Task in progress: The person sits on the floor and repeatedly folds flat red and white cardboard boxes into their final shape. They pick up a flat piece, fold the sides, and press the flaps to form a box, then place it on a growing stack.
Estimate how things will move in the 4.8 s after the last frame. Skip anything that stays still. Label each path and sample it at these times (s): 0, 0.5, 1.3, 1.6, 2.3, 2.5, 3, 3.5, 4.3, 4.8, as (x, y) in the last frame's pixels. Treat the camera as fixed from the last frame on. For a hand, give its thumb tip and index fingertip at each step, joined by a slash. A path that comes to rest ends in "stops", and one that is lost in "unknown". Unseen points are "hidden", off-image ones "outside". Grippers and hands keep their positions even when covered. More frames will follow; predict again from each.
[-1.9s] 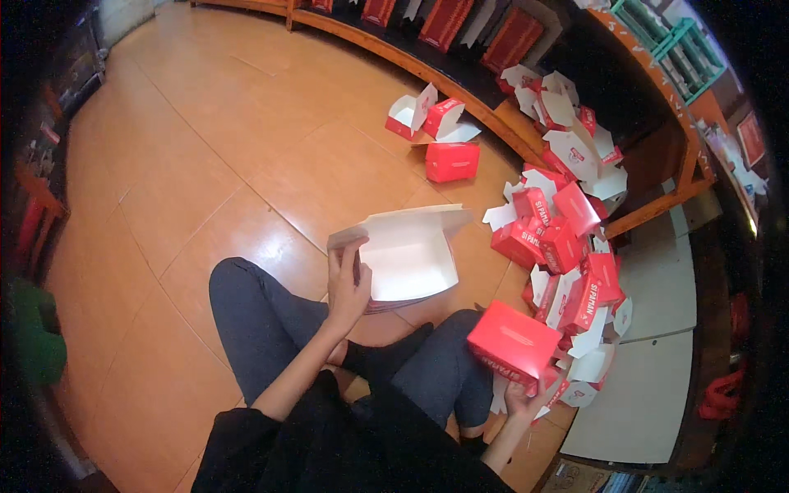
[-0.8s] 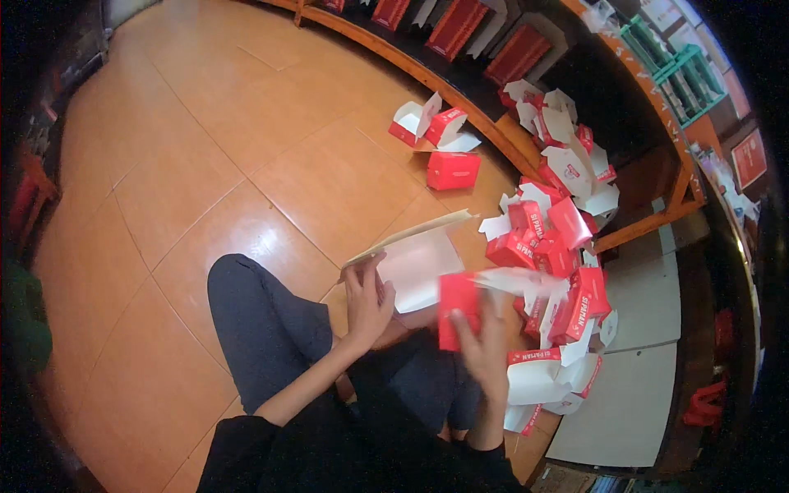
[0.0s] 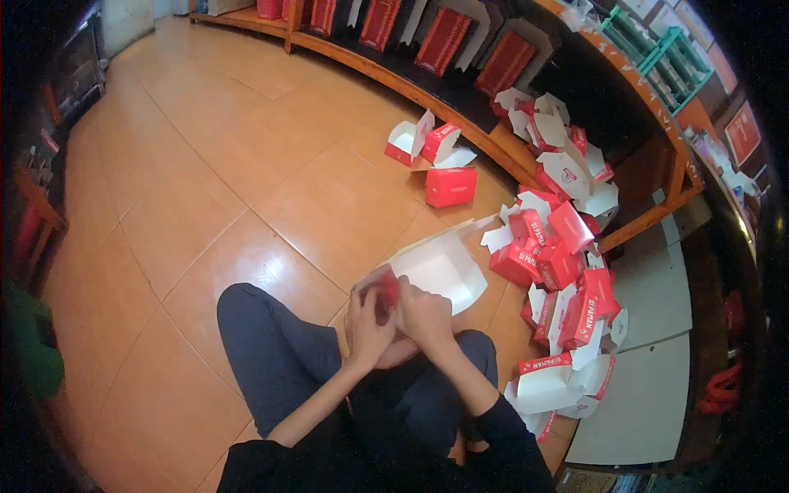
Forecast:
stack of nested red and white boxes: (419, 308) (422, 306) (408, 307) (405, 308) (402, 306) (397, 305) (415, 306) (415, 301) (426, 307) (427, 309)
red and white cardboard box: (429, 274) (432, 270) (417, 275) (415, 278) (410, 279) (407, 280) (418, 287) (417, 289) hidden hidden
red and white cardboard box: (547, 382) (547, 382) (547, 382) (547, 382) (547, 382) (547, 382) (544, 385) (499, 347) (451, 280) (448, 283)
left hand: (395, 310)/(378, 290) (410, 323)/(381, 286) (376, 255)/(372, 254) (377, 251)/(368, 253) (370, 253)/(364, 253) (369, 255)/(365, 254) (379, 276)/(384, 268) (385, 284)/(388, 269) (395, 307)/(387, 284) (405, 321)/(385, 282)
right hand: (399, 301)/(405, 284) (399, 296)/(402, 284) (459, 272)/(456, 279) (459, 277)/(455, 284) (452, 278)/(451, 286) (484, 307)/(483, 304) (520, 382)/(515, 378) (486, 329)/(486, 312) (422, 289)/(431, 286) (400, 291)/(408, 288)

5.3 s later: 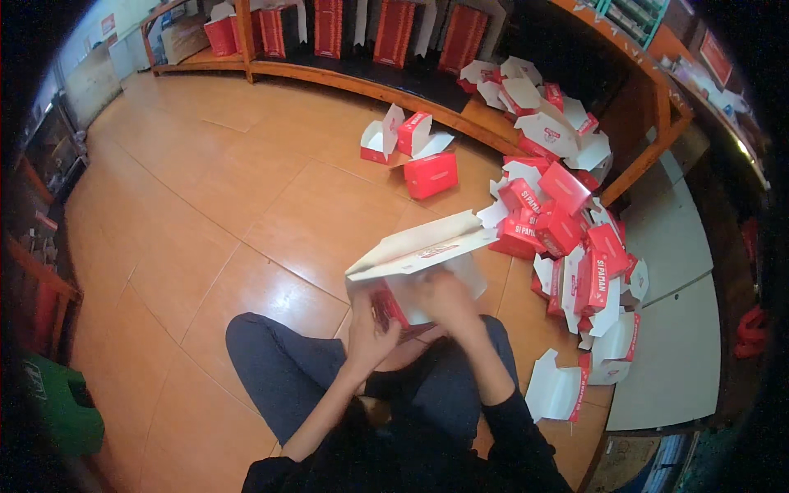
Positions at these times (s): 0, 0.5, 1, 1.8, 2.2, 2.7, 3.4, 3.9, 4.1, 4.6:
stack of nested red and white boxes: (419, 302) (422, 311) (418, 311) (413, 311) (428, 311) (416, 279) (426, 317) (430, 312) (431, 311) (439, 314)
red and white cardboard box: (425, 279) (430, 278) (432, 280) (438, 290) (443, 292) (425, 261) hidden hidden hidden hidden
red and white cardboard box: (557, 388) (557, 388) (557, 388) (557, 388) (563, 378) (472, 324) (446, 283) (451, 273) (453, 266) (452, 274)
left hand: (394, 317)/(374, 281) (384, 259)/(383, 253) (375, 266)/(374, 259) (378, 280)/(372, 266) (385, 299)/(385, 278) (397, 306)/(397, 269) (408, 315)/(390, 288) (414, 321)/(390, 286) (414, 325)/(393, 287) (402, 303)/(401, 272)
right hand: (418, 280)/(431, 272) (469, 267)/(474, 269) (464, 273)/(468, 274) (545, 354)/(547, 351) (582, 365)/(578, 360) (513, 294)/(514, 285) (446, 275)/(460, 268) (411, 294)/(416, 287) (408, 290)/(413, 283) (488, 252)/(499, 253)

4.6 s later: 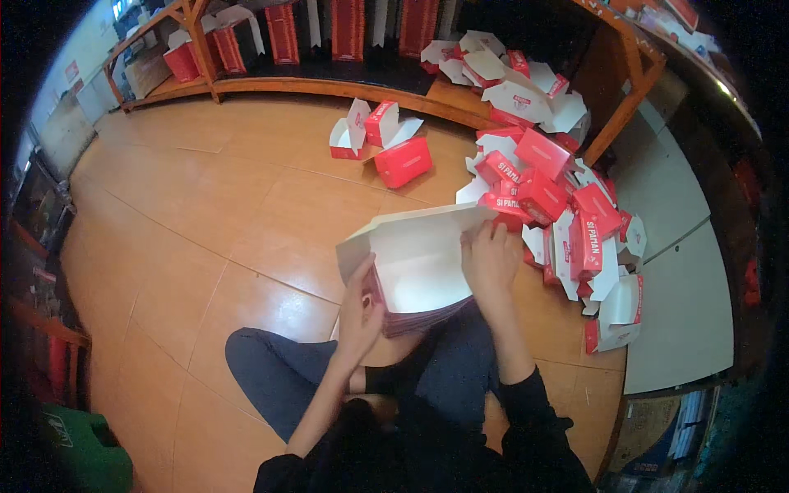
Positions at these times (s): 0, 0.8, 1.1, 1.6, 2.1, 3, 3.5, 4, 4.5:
stack of nested red and white boxes: (422, 302) (411, 292) (412, 286) (390, 269) (399, 268) (402, 292) (405, 284) (406, 275) (408, 285)
red and white cardboard box: (419, 261) (414, 269) (407, 276) (385, 268) (396, 259) hidden hidden hidden hidden
red and white cardboard box: (542, 196) (542, 196) (542, 196) (547, 201) (561, 176) (398, 242) (402, 240) (398, 234) (399, 249)
left hand: (382, 297)/(377, 266) (366, 271)/(373, 250) (362, 275)/(364, 260) (360, 297)/(345, 287) (366, 292)/(354, 278) (365, 289)/(356, 271) (374, 293)/(358, 274) (386, 304)/(356, 271) (353, 284)/(354, 249)
right hand: (464, 232)/(477, 231) (459, 254)/(462, 264) (481, 258)/(476, 267) (518, 184)/(522, 176) (600, 188)/(603, 168) (449, 222)/(451, 213) (372, 270)/(385, 259) (367, 267)/(374, 259) (435, 228)/(448, 232)

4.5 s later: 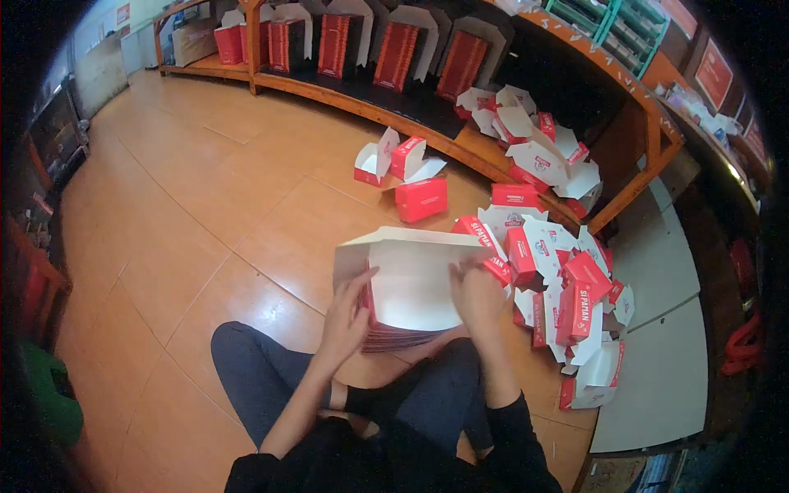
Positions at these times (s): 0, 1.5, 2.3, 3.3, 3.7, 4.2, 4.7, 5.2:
red and white cardboard box: (413, 281) (440, 286) (413, 291) hidden hidden hidden hidden hidden
red and white cardboard box: (488, 269) (454, 278) (532, 337) (417, 282) (413, 277) (415, 273) (413, 281) (407, 292)
left hand: (361, 304)/(370, 272) (354, 288)/(361, 276) (365, 304)/(368, 284) (375, 321)/(361, 300) (378, 328)/(356, 296) (382, 333)/(360, 289) (363, 282)/(374, 267) (357, 284)/(366, 266)
right hand: (446, 268)/(456, 274) (488, 283)/(479, 290) (504, 318)/(492, 296) (381, 296)/(395, 289) (376, 293)/(381, 288) (367, 297)/(375, 290) (458, 274)/(463, 278) (451, 278)/(454, 287)

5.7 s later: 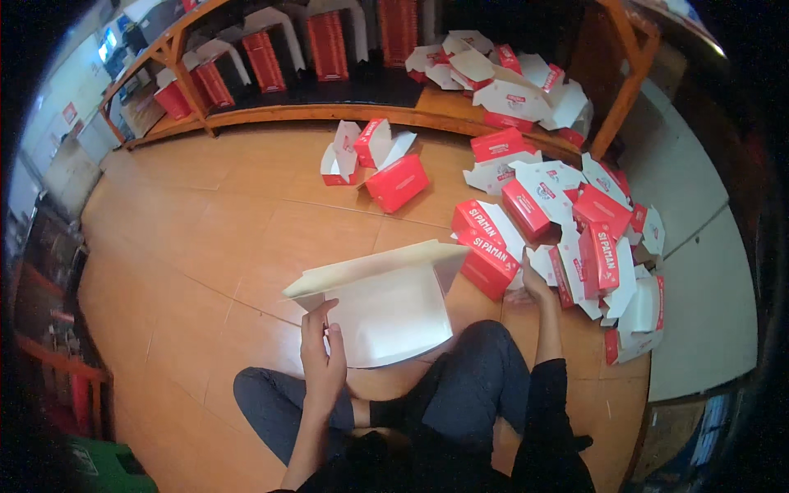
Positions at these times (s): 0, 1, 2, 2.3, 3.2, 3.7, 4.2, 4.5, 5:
stack of nested red and white boxes: (385, 320) (380, 354) (400, 350) (401, 343) (400, 336) (415, 332) (400, 327) (405, 322) (402, 319)
red and white cardboard box: (492, 266) (378, 323) (401, 316) (398, 313) (387, 306) (405, 290) (401, 301) (409, 307) (406, 309)
red and white cardboard box: (483, 224) (483, 224) (483, 224) (483, 224) (483, 224) (483, 224) (483, 224) (483, 224) (493, 249)
left hand: (335, 325)/(335, 303) (363, 345)/(348, 313) (376, 359)/(356, 331) (384, 364)/(357, 329) (381, 357)/(348, 315) (354, 303)/(353, 289) (346, 314)/(346, 301) (346, 321)/(345, 310) (335, 320)/(340, 318)
right hand: (522, 259)/(514, 271) (431, 296)/(425, 283) (370, 332)/(384, 323) (369, 331)/(378, 323) (363, 337)/(377, 329) (458, 264)/(468, 258) (454, 274)/(461, 278) (476, 271)/(472, 278) (491, 259)/(475, 261)

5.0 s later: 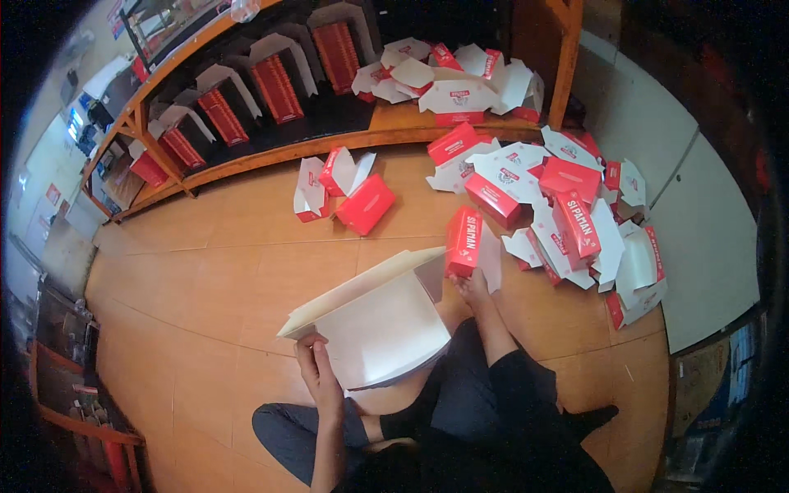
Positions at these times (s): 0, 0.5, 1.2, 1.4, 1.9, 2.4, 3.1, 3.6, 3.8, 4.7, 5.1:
stack of nested red and white boxes: (380, 333) (360, 330) (384, 361) (380, 360) (385, 339) (381, 358) (384, 342) (386, 332) (382, 332) (377, 370) (378, 378)
red and white cardboard box: (376, 323) (358, 321) hidden hidden hidden hidden hidden hidden hidden hidden hidden
red and white cardboard box: (470, 245) (489, 351) (374, 305) (371, 301) (379, 292) (370, 307) (376, 300) (377, 308) (374, 309) hidden hidden
red and white cardboard box: (578, 228) (578, 228) (578, 228) (578, 228) (578, 228) (578, 228) (578, 228) (578, 227) (586, 235) (382, 288) (382, 298)
left hand: (319, 344)/(324, 342) (335, 353)/(330, 330) (342, 358)/(334, 348) (347, 362)/(334, 346) (364, 370)/(330, 340) (350, 367)/(332, 337) (328, 339)/(326, 328) (321, 336)/(322, 332) (321, 335)/(325, 332) (343, 350)/(330, 332) (350, 354)/(341, 347)
right hand: (471, 255)/(456, 261) (458, 304)/(449, 284) (424, 280)/(416, 268) (355, 334)/(365, 318) (338, 350)/(343, 341) (364, 314)/(373, 299) (427, 268)/(431, 271) (606, 250)/(599, 252) (590, 258)/(577, 256) (429, 276)/(417, 271) (392, 296)/(396, 278)

